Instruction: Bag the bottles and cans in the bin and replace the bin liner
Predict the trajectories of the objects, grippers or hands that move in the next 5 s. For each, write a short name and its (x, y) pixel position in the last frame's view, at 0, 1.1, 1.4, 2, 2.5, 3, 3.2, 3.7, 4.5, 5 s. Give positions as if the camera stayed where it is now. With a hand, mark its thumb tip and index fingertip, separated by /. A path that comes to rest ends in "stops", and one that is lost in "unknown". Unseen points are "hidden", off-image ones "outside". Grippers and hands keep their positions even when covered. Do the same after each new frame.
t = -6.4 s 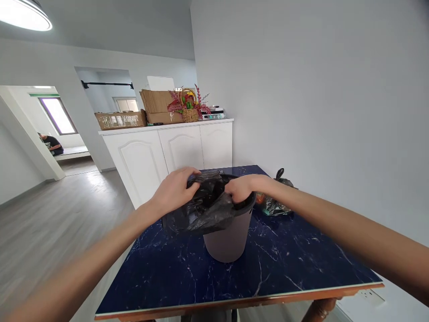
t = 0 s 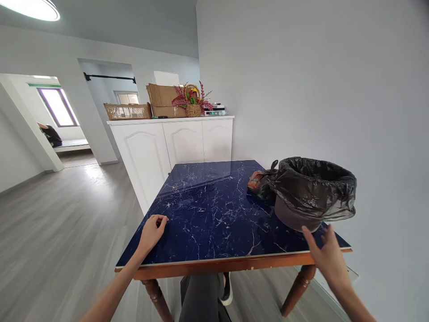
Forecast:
black plastic rubbish bag: (263, 183) (263, 183) (263, 183) (263, 183) (263, 183) (263, 183) (263, 183) (263, 183) (246, 185) (244, 187)

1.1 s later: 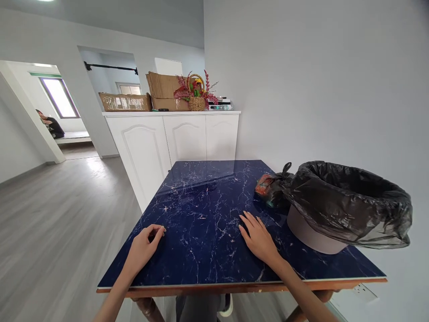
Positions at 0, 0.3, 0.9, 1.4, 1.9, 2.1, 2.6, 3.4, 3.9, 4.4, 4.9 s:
black plastic rubbish bag: (275, 190) (275, 190) (275, 190) (275, 190) (275, 190) (275, 190) (275, 190) (258, 193) (253, 194) (247, 195) (245, 193)
left hand: (165, 228)/(164, 233) (165, 229)/(165, 235) (166, 230)/(166, 235) (167, 230)/(167, 234) (168, 230)/(167, 232) (168, 230)/(167, 232) (170, 229)/(168, 232) (170, 229)/(168, 231) (170, 228)/(168, 231) (174, 229)/(172, 231) (220, 210)/(221, 213)
right hand: (241, 227)/(239, 216) (240, 227)/(238, 217) (240, 228)/(239, 216) (260, 198)/(263, 190) (261, 200)/(266, 190) (259, 202)/(260, 193) (253, 204)/(251, 199) (251, 205)/(247, 195) (255, 201)/(256, 191) (250, 205)/(247, 197) (248, 205)/(244, 201)

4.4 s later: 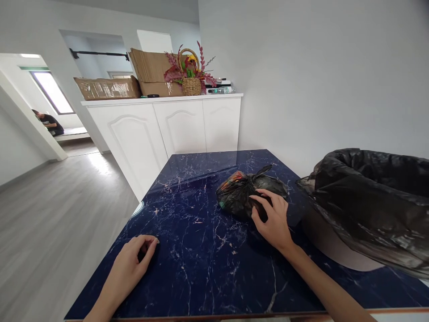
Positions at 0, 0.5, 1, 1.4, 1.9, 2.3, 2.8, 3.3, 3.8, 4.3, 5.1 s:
black plastic rubbish bag: (250, 194) (250, 192) (254, 194) (254, 195) (237, 205) (228, 208) (232, 214) (238, 217) (229, 225) (227, 222) (223, 225)
clear water bottle with teal cap: hidden hidden hidden hidden hidden hidden hidden (231, 221) (231, 221) (228, 219) (123, 211)
orange soda can: hidden hidden hidden hidden hidden (206, 210) (209, 212) (204, 219) stops
left hand: (159, 243)/(158, 243) (216, 218)/(217, 221) (239, 181)/(243, 177) (243, 183)/(242, 184) (213, 183)/(213, 186) (194, 186)/(194, 194) (203, 205)/(203, 196) (225, 252)/(224, 257) (209, 245)/(212, 242) (221, 240)/(216, 234) (85, 178)/(90, 175)
right hand: (255, 208)/(250, 198) (252, 208)/(247, 202) (255, 205)/(253, 201) (256, 203)/(252, 199) (252, 207)/(249, 196) (255, 210)/(256, 211) (267, 207)/(260, 205) (269, 209)/(264, 206) (263, 213)/(260, 212) (261, 215)/(258, 213) (259, 218)/(256, 216)

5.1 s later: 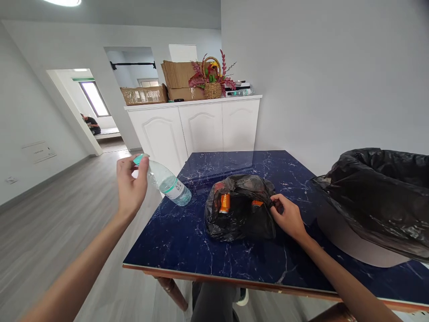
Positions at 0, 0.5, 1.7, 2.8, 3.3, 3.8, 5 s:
black plastic rubbish bag: (240, 208) (241, 209) (245, 202) (242, 204) (243, 204) (243, 205) (248, 199)
orange soda can: (225, 201) (225, 201) (223, 201) (166, 209) (163, 201) stops
left hand: (147, 158)/(147, 158) (168, 162)/(165, 161) (228, 207)/(221, 199) (174, 204)/(157, 206) (172, 192)/(157, 199) (173, 202)/(168, 197) (262, 210)/(251, 193)
right hand: (272, 206)/(270, 205) (273, 205)/(271, 201) (278, 200)/(277, 193) (272, 203)/(273, 195) (272, 204)/(274, 196) (273, 205)/(272, 201) (273, 204)/(274, 203)

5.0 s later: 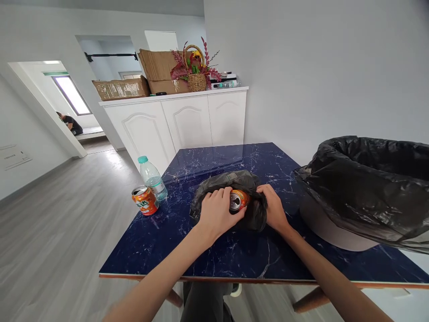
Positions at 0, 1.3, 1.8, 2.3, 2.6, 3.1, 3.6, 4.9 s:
black plastic rubbish bag: (231, 197) (238, 207) (230, 206) (229, 200) (228, 199) (230, 206) (239, 217) (238, 204)
orange soda can: (237, 200) (128, 221) (122, 222) stops
clear water bottle with teal cap: hidden hidden hidden hidden (212, 192) (215, 197) (215, 212) (144, 196)
left hand: (244, 208)/(234, 191) (136, 218)/(111, 207) (213, 244)/(219, 228) (205, 210)/(204, 195) (204, 212)/(191, 188) (205, 213)/(196, 192) (204, 215)/(201, 200) (205, 218)/(205, 206)
right hand: (257, 200)/(257, 199) (284, 211)/(266, 190) (242, 217)/(225, 209) (226, 194)/(216, 184) (225, 194)/(213, 184) (225, 201)/(214, 188) (229, 215)/(216, 204) (147, 196)/(156, 179)

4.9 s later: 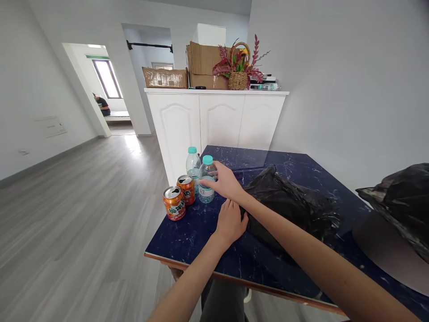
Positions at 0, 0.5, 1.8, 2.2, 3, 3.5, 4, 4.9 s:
black plastic rubbish bag: (287, 207) (288, 211) (332, 212) (312, 265) outside (336, 302) (296, 258) (272, 254)
left hand: (245, 214)/(245, 203) (246, 213)/(243, 201) (261, 153)/(252, 169) (292, 244)/(265, 260) unknown
right hand: (199, 181)/(205, 166) (213, 182)/(218, 160) (420, 220)/outside (373, 251)/(379, 223) (428, 296)/(387, 266) (422, 241)/(396, 223) (376, 181)/(377, 162) outside/(271, 277)

